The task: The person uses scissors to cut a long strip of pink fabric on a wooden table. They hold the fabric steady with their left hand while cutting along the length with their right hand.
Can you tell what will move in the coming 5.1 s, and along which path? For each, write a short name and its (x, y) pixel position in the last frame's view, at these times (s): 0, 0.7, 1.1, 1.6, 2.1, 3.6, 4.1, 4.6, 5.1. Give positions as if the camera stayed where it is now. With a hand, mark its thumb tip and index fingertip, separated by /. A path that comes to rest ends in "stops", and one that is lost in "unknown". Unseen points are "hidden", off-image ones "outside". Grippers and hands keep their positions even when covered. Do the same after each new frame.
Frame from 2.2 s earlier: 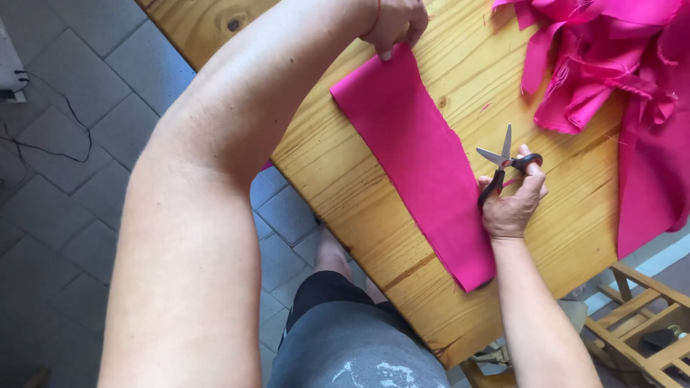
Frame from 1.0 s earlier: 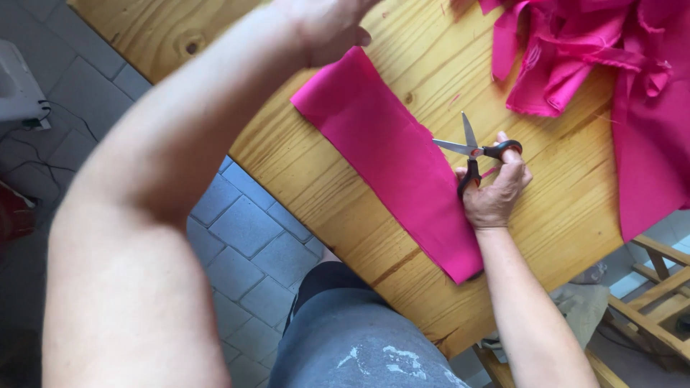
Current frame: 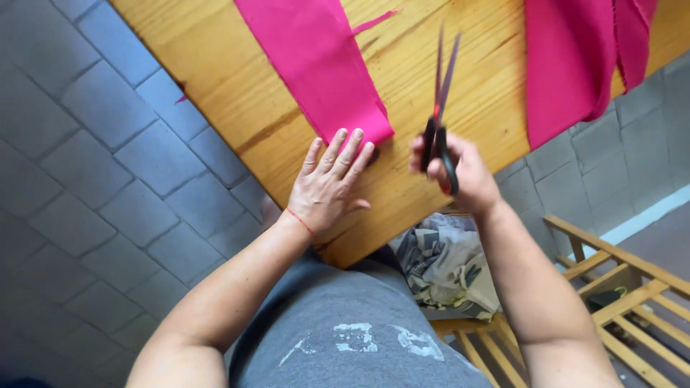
black-handled scissors: (438, 116) (423, 196) (417, 178) (413, 181) (410, 179) (410, 166) (410, 165) stops
left hand: (367, 210)/(370, 146) (378, 203)/(379, 139) (388, 202)/(379, 134) (394, 200)/(378, 133) (394, 200)/(377, 134) (392, 205)/(379, 133) stops
right hand: (422, 172)/(413, 143) (421, 229)/(426, 227) (421, 214)/(431, 212) (416, 218)/(429, 214) (413, 215)/(425, 211) (402, 199)/(422, 205) (399, 198)/(422, 208) stops

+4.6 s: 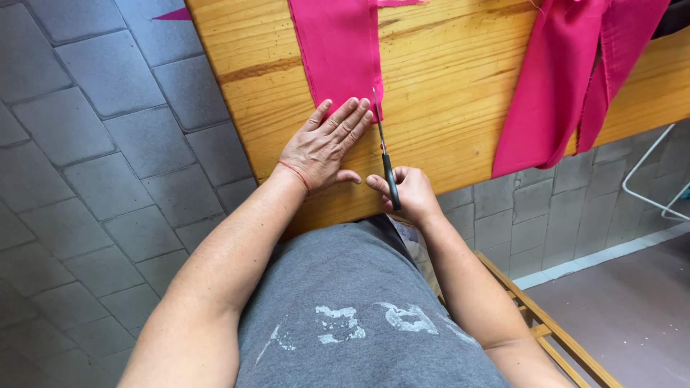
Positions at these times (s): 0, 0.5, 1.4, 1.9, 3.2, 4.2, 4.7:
black-handled scissors: (385, 152) (384, 152) (383, 145) (382, 142) (382, 136) (381, 129) (380, 122)
right hand: (364, 181)/(386, 197) (365, 180)/(384, 199) (364, 175)/(381, 189) (365, 171)/(382, 186) (361, 164)/(380, 183) (361, 154)/(381, 175) (360, 148)/(379, 167)

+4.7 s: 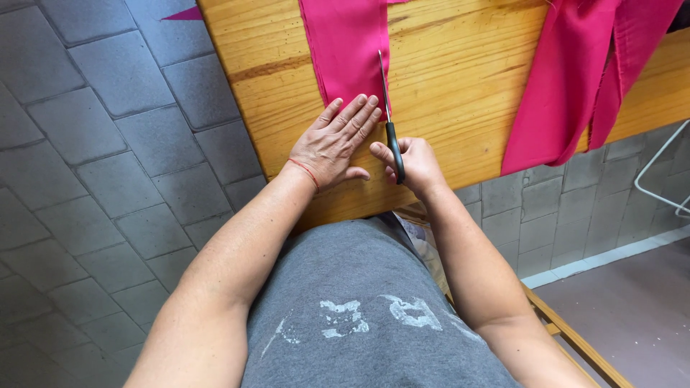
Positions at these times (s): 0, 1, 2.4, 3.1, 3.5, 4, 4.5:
black-handled scissors: (389, 120) (387, 107) (385, 89) (386, 82) (385, 74) (385, 66) (383, 56)
right hand: (369, 146)/(388, 165) (368, 132)/(384, 151) (367, 111)/(380, 133) (367, 105)/(380, 128) (365, 96)/(379, 120) (365, 89)/(378, 115) (361, 82)/(378, 107)

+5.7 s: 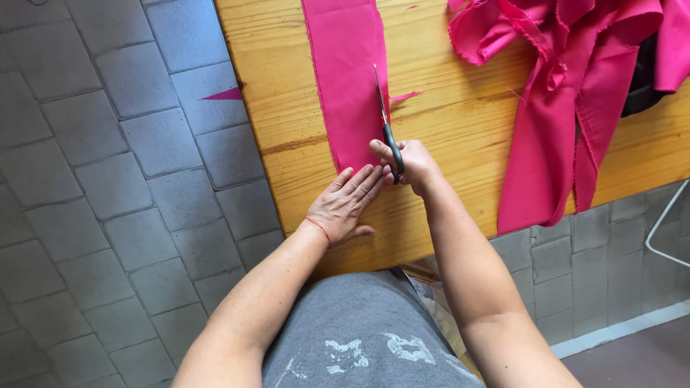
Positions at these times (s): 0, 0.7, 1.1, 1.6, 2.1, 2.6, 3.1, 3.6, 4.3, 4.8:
black-handled scissors: (385, 123) (386, 125) (385, 124) (385, 120) (386, 120) (385, 115) (386, 111) (385, 101) (384, 93) (383, 85)
left hand: (372, 239)/(384, 180) (373, 202)/(372, 157) (367, 118)/(344, 51) stops
right hand: (368, 141)/(381, 163) (370, 144)/(383, 165) (371, 145)/(386, 161) (370, 142)/(387, 158) (371, 141)/(387, 160) (370, 137)/(392, 155) (369, 132)/(390, 151) (369, 122)/(390, 141) (368, 115)/(391, 132) (367, 106)/(387, 122)

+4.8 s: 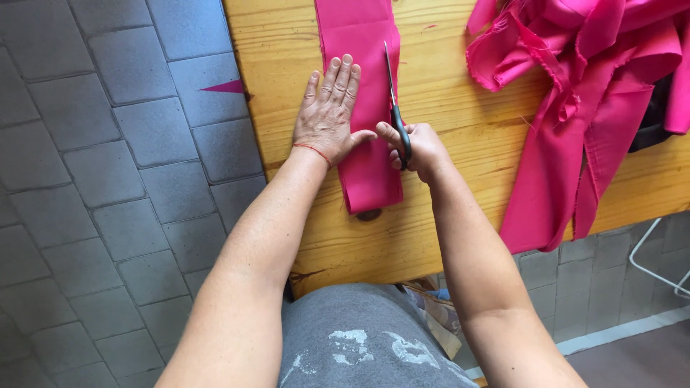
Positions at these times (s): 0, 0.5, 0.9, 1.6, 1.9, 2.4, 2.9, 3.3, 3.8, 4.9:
black-handled scissors: (395, 105) (394, 93) (393, 83) (391, 72) (389, 64) (390, 54) (388, 45) (388, 40) (388, 29) (386, 10)
right hand: (377, 125)/(395, 142) (376, 113)/(398, 130) (374, 102)/(394, 121) (370, 90)/(385, 117) (370, 83)/(385, 112) (367, 74)/(381, 103) (364, 63)/(379, 93) (366, 57)/(382, 87) (367, 46)/(383, 79) (364, 27)/(381, 60)

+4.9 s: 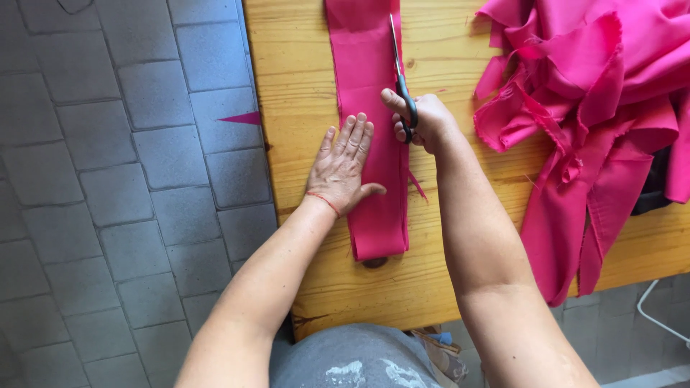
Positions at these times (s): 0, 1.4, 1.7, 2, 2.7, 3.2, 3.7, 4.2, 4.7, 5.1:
black-handled scissors: (400, 75) (399, 67) (398, 61) (398, 60) (397, 51) (396, 44) (396, 34) (396, 27) (395, 21) (394, 19)
left hand: (384, 191)/(370, 123) (373, 87)/(349, 9) stops
right hand: (380, 89)/(393, 117) (378, 85)/(401, 108) (380, 79)/(393, 104) (378, 77)/(400, 100) (376, 68)/(398, 88) (377, 59)/(392, 82) (375, 48)/(394, 72) (373, 40)/(393, 70) (373, 35)/(393, 60) (375, 30)/(389, 66)

